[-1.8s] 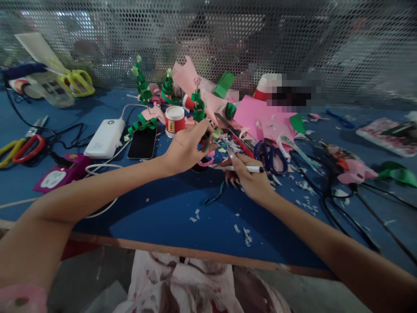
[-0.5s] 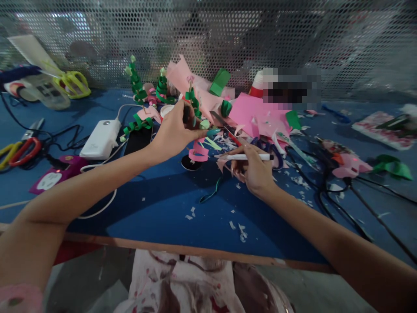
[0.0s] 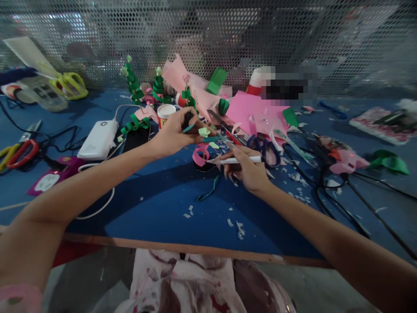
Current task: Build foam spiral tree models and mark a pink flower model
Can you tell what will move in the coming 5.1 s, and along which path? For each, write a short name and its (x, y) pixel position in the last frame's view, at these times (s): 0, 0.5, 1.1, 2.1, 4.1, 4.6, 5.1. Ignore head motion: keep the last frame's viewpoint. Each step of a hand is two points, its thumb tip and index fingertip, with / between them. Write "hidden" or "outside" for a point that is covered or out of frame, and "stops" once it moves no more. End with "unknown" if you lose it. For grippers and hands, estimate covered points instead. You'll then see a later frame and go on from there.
white marker pen: (238, 160) (240, 164) (244, 162) (247, 155) (146, 52) (147, 47) (147, 41)
pink spiral tree with black base: (201, 155) (203, 159) (203, 161) (122, 86) (121, 110) (119, 111) (118, 107)
pink spiral tree with white base: (146, 90) (146, 90) (146, 90) hidden hidden hidden (152, 81)
black marker cap: (188, 119) (192, 125) (194, 128) (97, 26) hidden hidden hidden
left hand: (212, 141)/(189, 126) (213, 146)/(195, 132) (219, 149)/(198, 136) (132, 64)/(109, 36) (129, 101)/(115, 91) (129, 100)/(116, 90) (124, 87)/(116, 80)
right hand: (229, 146)/(223, 161) (233, 146)/(227, 167) (234, 144)/(226, 163) (241, 139)/(227, 150) (129, 68)/(134, 65) unknown

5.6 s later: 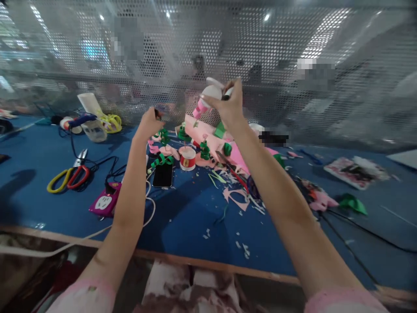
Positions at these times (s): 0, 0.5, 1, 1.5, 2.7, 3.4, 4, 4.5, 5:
white marker pen: (228, 93) (265, 153) (252, 166) (252, 167) (226, 191) (225, 191) (249, 189) (242, 197) (240, 196)
pink spiral tree with white base: (204, 103) (232, 158) (220, 171) (215, 167) (206, 184) (206, 182) (202, 180) (201, 181) (204, 187)
black marker cap: (157, 113) (212, 152) (196, 168) (189, 167) hidden (192, 181) (193, 175) (191, 176) (193, 180)
left hand: (162, 124)/(161, 117) (222, 170)/(215, 155) (204, 178)/(199, 169) (198, 175)/(192, 170) (202, 187)/(205, 187) (202, 194)/(193, 182) (206, 187)/(199, 179) (203, 187)/(197, 178) (203, 196)/(198, 184)
right hand: (203, 96)/(216, 84) (235, 155)/(254, 150) (229, 169)/(244, 168) (227, 176)/(242, 174) (209, 204)/(218, 200) (210, 201)/(223, 200) (258, 177)/(243, 188) (237, 184)/(237, 197) (232, 185)/(234, 198)

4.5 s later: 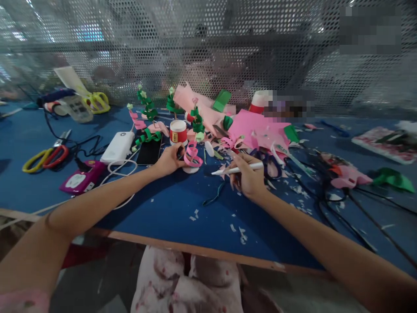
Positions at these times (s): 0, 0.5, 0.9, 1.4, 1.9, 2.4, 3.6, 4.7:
white marker pen: (237, 170) (235, 169) (227, 168) (222, 164) stops
pink spiral tree with white base: (192, 157) (193, 162) (194, 162) (193, 163) stops
black marker cap: (180, 152) (181, 155) (170, 135) (175, 139) stops
left hand: (194, 164)/(188, 154) (192, 172)/(188, 160) (180, 162)/(179, 139) (198, 155)/(178, 144) stops
right hand: (231, 153)/(232, 171) (224, 155)/(228, 172) (217, 157)/(222, 171) (210, 150)/(215, 167) (207, 154)/(214, 169) stops

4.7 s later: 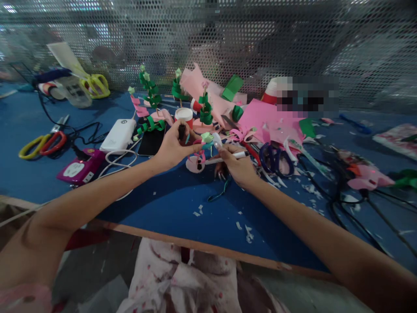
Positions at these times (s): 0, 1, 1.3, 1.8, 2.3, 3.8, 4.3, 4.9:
white marker pen: (227, 157) (224, 163) stops
pink spiral tree with white base: (197, 158) (194, 158) (194, 158) (194, 158) (193, 157) (194, 153) (189, 151) (196, 156)
black marker cap: (182, 130) (181, 126) (182, 128) (181, 127) (181, 127) (181, 122) (181, 119) (183, 125)
left hand: (207, 148)/(185, 137) (207, 144)/(184, 133) (207, 143)/(185, 133) (208, 142)/(186, 133) (208, 141)/(185, 133) (209, 138)/(184, 127) (198, 143)/(189, 125) (205, 148)/(184, 130)
right hand: (214, 148)/(220, 161) (210, 154)/(219, 168) (209, 154)/(220, 169) (209, 160)/(218, 170) (209, 159)/(219, 170) (215, 151)/(222, 167) (213, 153)/(219, 168) (210, 153)/(221, 168)

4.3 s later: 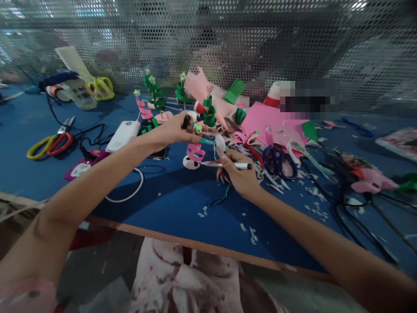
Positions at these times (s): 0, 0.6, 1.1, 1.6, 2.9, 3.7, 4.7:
white marker pen: (228, 165) (227, 166) (226, 167) (226, 167) (223, 172) (228, 170) (231, 168)
pink spiral tree with white base: (194, 153) (201, 158) (200, 157) stops
left hand: (203, 146)/(194, 127) (210, 150)/(189, 132) (211, 148)/(188, 133) stops
right hand: (218, 155)/(223, 170) (215, 155)/(225, 170) (213, 159)/(223, 171) (213, 158)/(224, 170) (210, 164)/(221, 178) (217, 161)/(226, 174) (221, 156)/(230, 172)

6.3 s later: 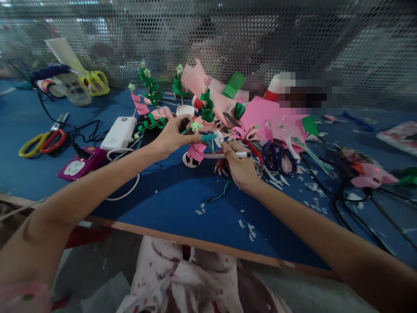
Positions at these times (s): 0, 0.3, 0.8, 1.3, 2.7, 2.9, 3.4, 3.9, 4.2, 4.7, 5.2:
white marker pen: (227, 155) (226, 159) (226, 159) (228, 157) (223, 162) (221, 163) (221, 165) stops
right hand: (219, 143)/(223, 157) (218, 144)/(222, 158) (217, 145)/(222, 158) (219, 143)/(223, 157) (210, 151)/(219, 166) (208, 156)/(219, 167) (207, 156)/(217, 170) (205, 159)/(213, 175) (206, 158)/(215, 175) (205, 160)/(214, 173) (206, 160)/(217, 172)

